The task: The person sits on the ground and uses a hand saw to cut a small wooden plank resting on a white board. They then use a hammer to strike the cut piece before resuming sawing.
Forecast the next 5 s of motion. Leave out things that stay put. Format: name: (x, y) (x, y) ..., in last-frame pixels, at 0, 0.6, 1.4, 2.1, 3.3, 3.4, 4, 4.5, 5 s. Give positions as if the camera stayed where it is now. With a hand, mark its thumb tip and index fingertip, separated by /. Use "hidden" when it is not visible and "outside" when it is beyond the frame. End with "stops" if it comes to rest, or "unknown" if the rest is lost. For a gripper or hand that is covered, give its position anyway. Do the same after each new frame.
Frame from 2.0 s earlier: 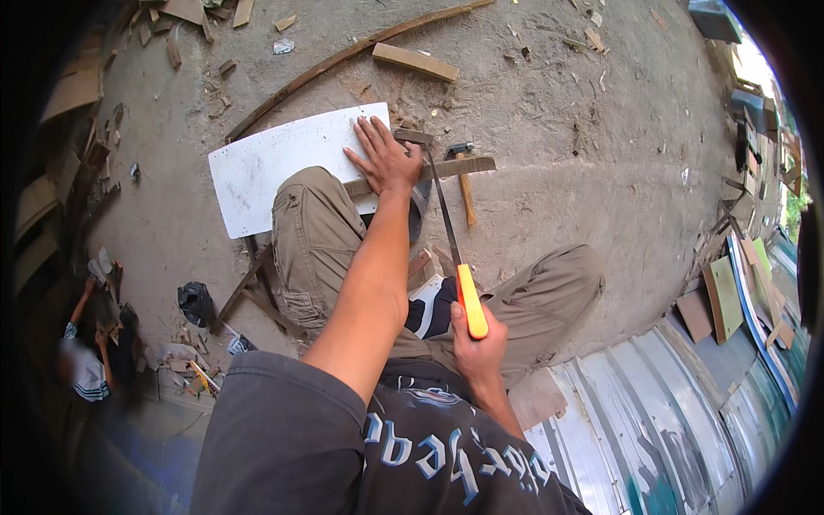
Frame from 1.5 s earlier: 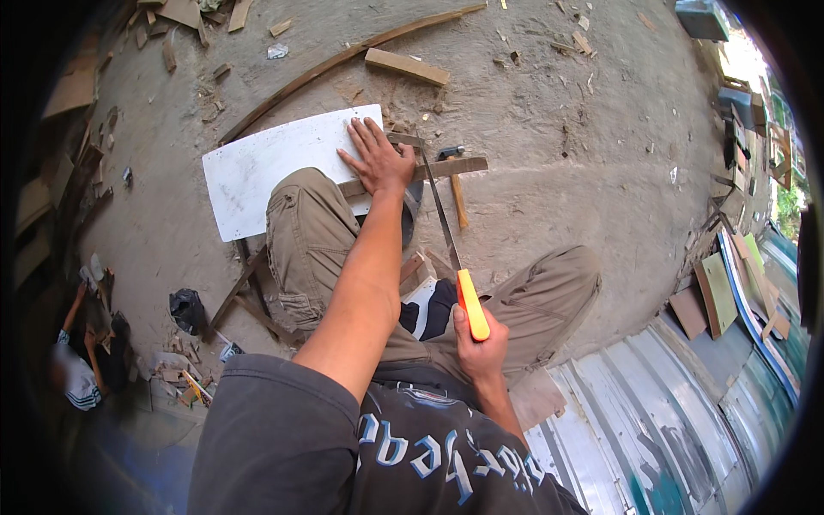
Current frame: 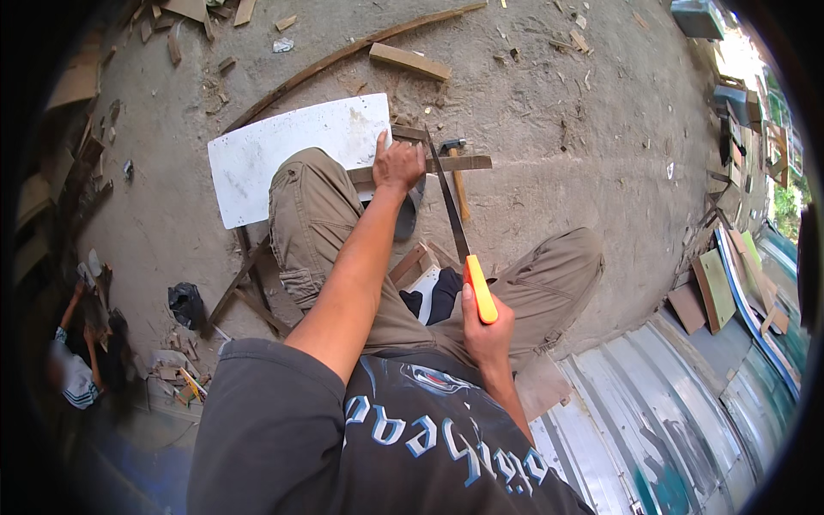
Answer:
hand saw with orange-yellow handle: (460, 238) (454, 244) (458, 220) (448, 207) (454, 218) (454, 211) (456, 210) (453, 206) (461, 236)
left hand: (421, 147)/(411, 156) (419, 144)/(411, 152) (415, 139)/(395, 117) (409, 143)/(376, 113) stops
right hand: (464, 286)/(467, 303) (460, 298)/(463, 317) (458, 271)/(458, 284) (450, 249)/(452, 265) (461, 269)/(464, 288) (461, 267)/(464, 285) (467, 254)/(469, 274) (463, 259)/(465, 277) (465, 288)/(466, 298)

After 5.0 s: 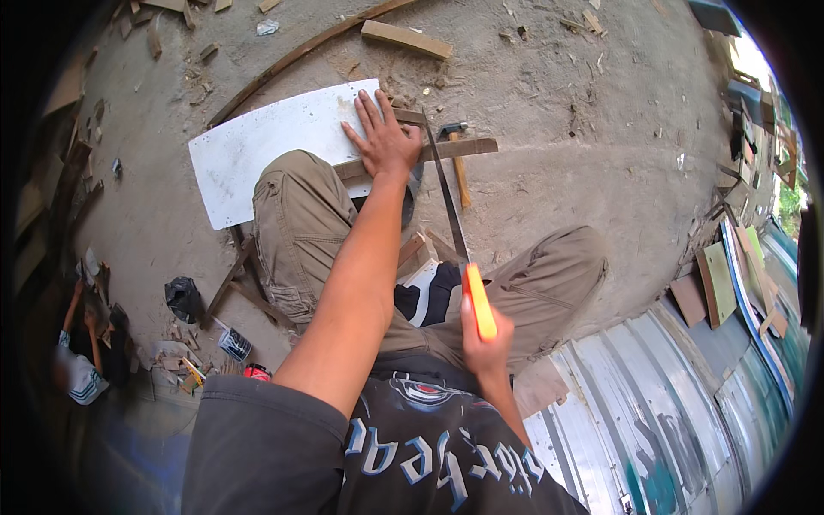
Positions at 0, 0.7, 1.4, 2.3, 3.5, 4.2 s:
hand saw with orange-yellow handle: (460, 241) (463, 251) (437, 158) (440, 169) (463, 225) (453, 171)
left hand: (408, 126)/(375, 90) (407, 126)/(376, 89) (409, 123)/(376, 88) (379, 122)/(333, 109) (384, 130)/(338, 111) (384, 128)/(339, 109)
right hand: (462, 298)/(464, 307) (469, 305)/(471, 315) (434, 193)/(442, 209) (439, 226)/(448, 245) (472, 287)/(476, 301) (458, 209)/(464, 235)

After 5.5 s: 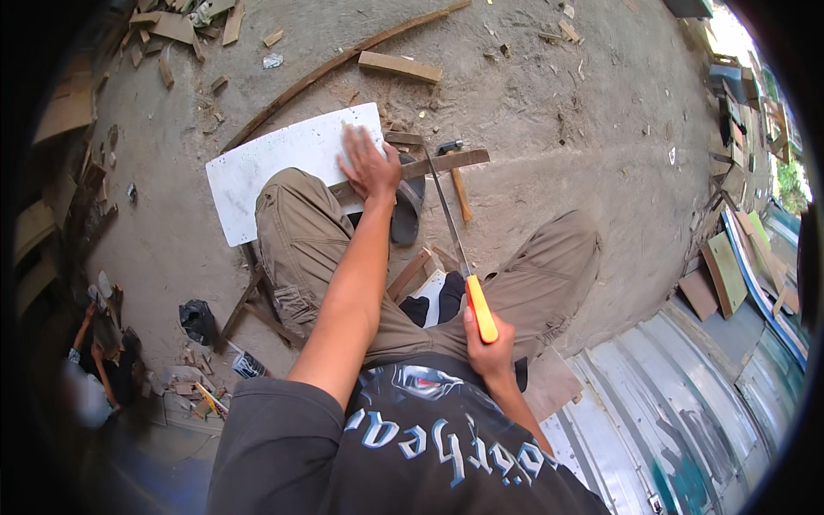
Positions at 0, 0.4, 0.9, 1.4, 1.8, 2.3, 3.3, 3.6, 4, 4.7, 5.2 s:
hand saw with orange-yellow handle: (461, 255) (462, 242) (457, 248) (452, 208) (448, 195) (460, 222) (457, 222) (455, 242) (450, 234) (449, 208) (455, 229)
short dark wooden plank: (409, 170) (412, 159) (416, 162) (413, 172) (414, 176) (411, 175) (412, 172) (412, 190) stops
left hand: (394, 149)/(369, 131) (422, 166)/(408, 147) (414, 166)/(412, 163) (416, 173)/(415, 173) (416, 172)/(414, 171) (416, 174)/(413, 170) (416, 169)/(411, 158) (426, 194)/(422, 159) (398, 137)/(350, 123) (399, 151)/(359, 127) (395, 153)/(357, 126)
right hand: (464, 301)/(466, 307) (465, 292)/(469, 301) (463, 303)/(466, 308) (460, 263)/(464, 274) (456, 244)/(462, 260) (468, 263)/(472, 275) (467, 268)/(468, 277) (466, 290)/(465, 300) (453, 285)/(456, 295) (460, 258)/(465, 272) (464, 279)/(467, 288)

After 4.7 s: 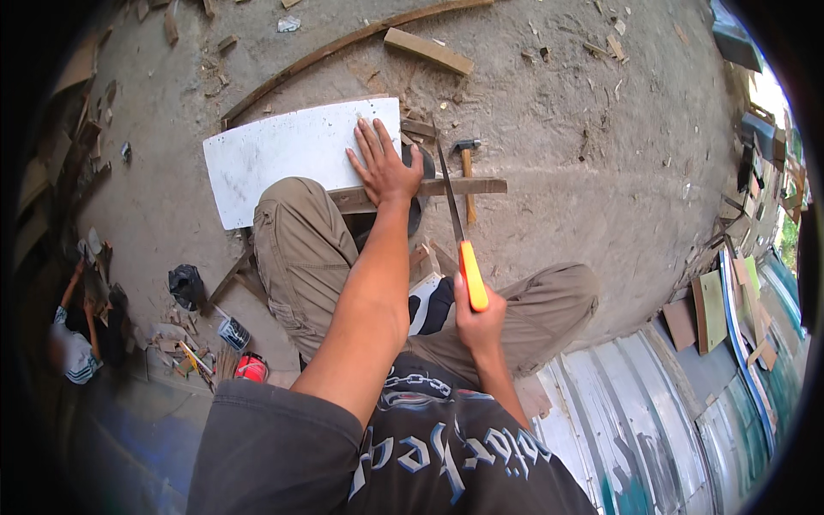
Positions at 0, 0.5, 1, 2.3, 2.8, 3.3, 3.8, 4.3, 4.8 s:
hand saw with orange-yellow handle: (457, 229) (461, 252) (455, 201) (457, 231) (470, 201) (488, 209) (523, 175) stops
short dark wooden plank: (420, 188) (418, 187) (420, 186) (393, 151) (393, 157) (467, 170) (486, 107) (483, 97) (491, 116)
left hand: (412, 150)/(372, 119) (408, 151)/(370, 118) (411, 149)/(373, 119) (272, 195)/(281, 181) (290, 200)/(312, 179) (388, 171)/(355, 147) (403, 169)/(362, 136) unknown
right hand: (460, 287)/(462, 299) (461, 307)/(462, 315) (454, 242)/(456, 255) (441, 240)/(439, 243) (440, 228)/(444, 227) (471, 208)/(466, 214) (477, 186)/(490, 191) (455, 119)/(472, 126) (466, 122)/(468, 131)

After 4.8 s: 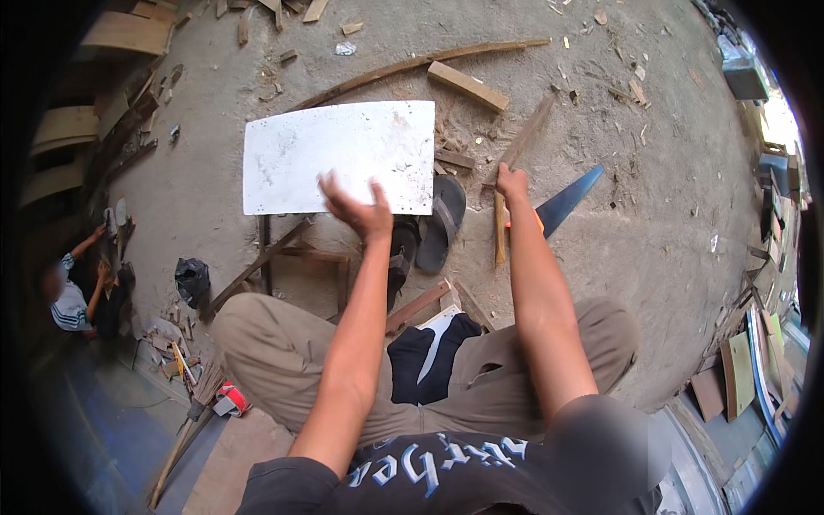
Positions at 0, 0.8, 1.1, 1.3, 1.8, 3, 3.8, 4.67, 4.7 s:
hand saw with orange-yellow handle: (556, 209) (556, 209) (556, 209) (556, 209) (552, 210) (585, 226) (500, 247) (501, 194) (501, 201)
short dark wooden plank: (523, 139) (504, 131) (450, 174) (445, 176) (475, 186) (485, 175) (474, 168) (472, 161) (471, 161)
white board: (339, 157) (367, 156) stops
left hand: (370, 181)/(329, 176) (371, 187)/(374, 189) (383, 179)/(350, 168) (430, 188)/(443, 150) (445, 194)/(447, 171) (451, 183)/(439, 175) (458, 165)/(433, 134) (459, 171)/(437, 138) (458, 172)/(437, 139)
right hand: (499, 159)/(501, 171) (517, 171)/(501, 176) (503, 196)/(492, 199) (511, 183)/(504, 187) (507, 227)/(523, 224) (584, 253)/(566, 259) (490, 313)/(496, 332) (497, 238)/(502, 258) (497, 248)/(502, 269)

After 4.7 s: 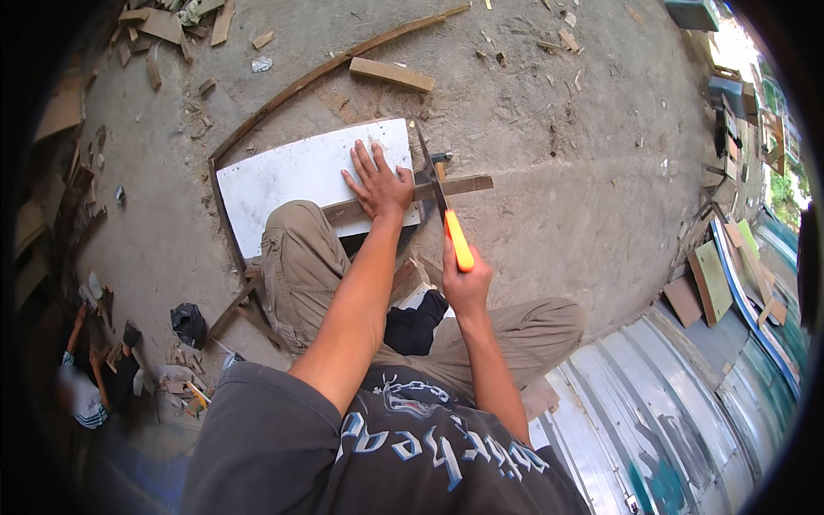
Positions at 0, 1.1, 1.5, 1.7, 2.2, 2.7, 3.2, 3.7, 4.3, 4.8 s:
hand saw with orange-yellow handle: (443, 206) (459, 292) (458, 301) (461, 297) (457, 273) (443, 231) (446, 244) (451, 243) (445, 268) (443, 256)
short dark wooden plank: (411, 194) (412, 196) (419, 198) (421, 202) (416, 203) (419, 202) (421, 201) (422, 202) (419, 219) (417, 218)
right hand: (447, 249)/(455, 263) (459, 333)/(465, 343) (452, 341)/(457, 348) (462, 346)/(465, 352) (458, 320)/(465, 329) (442, 266)/(450, 281) (433, 275)/(437, 288) (443, 278)/(445, 293) (442, 321)/(445, 335) (439, 304)/(441, 317)

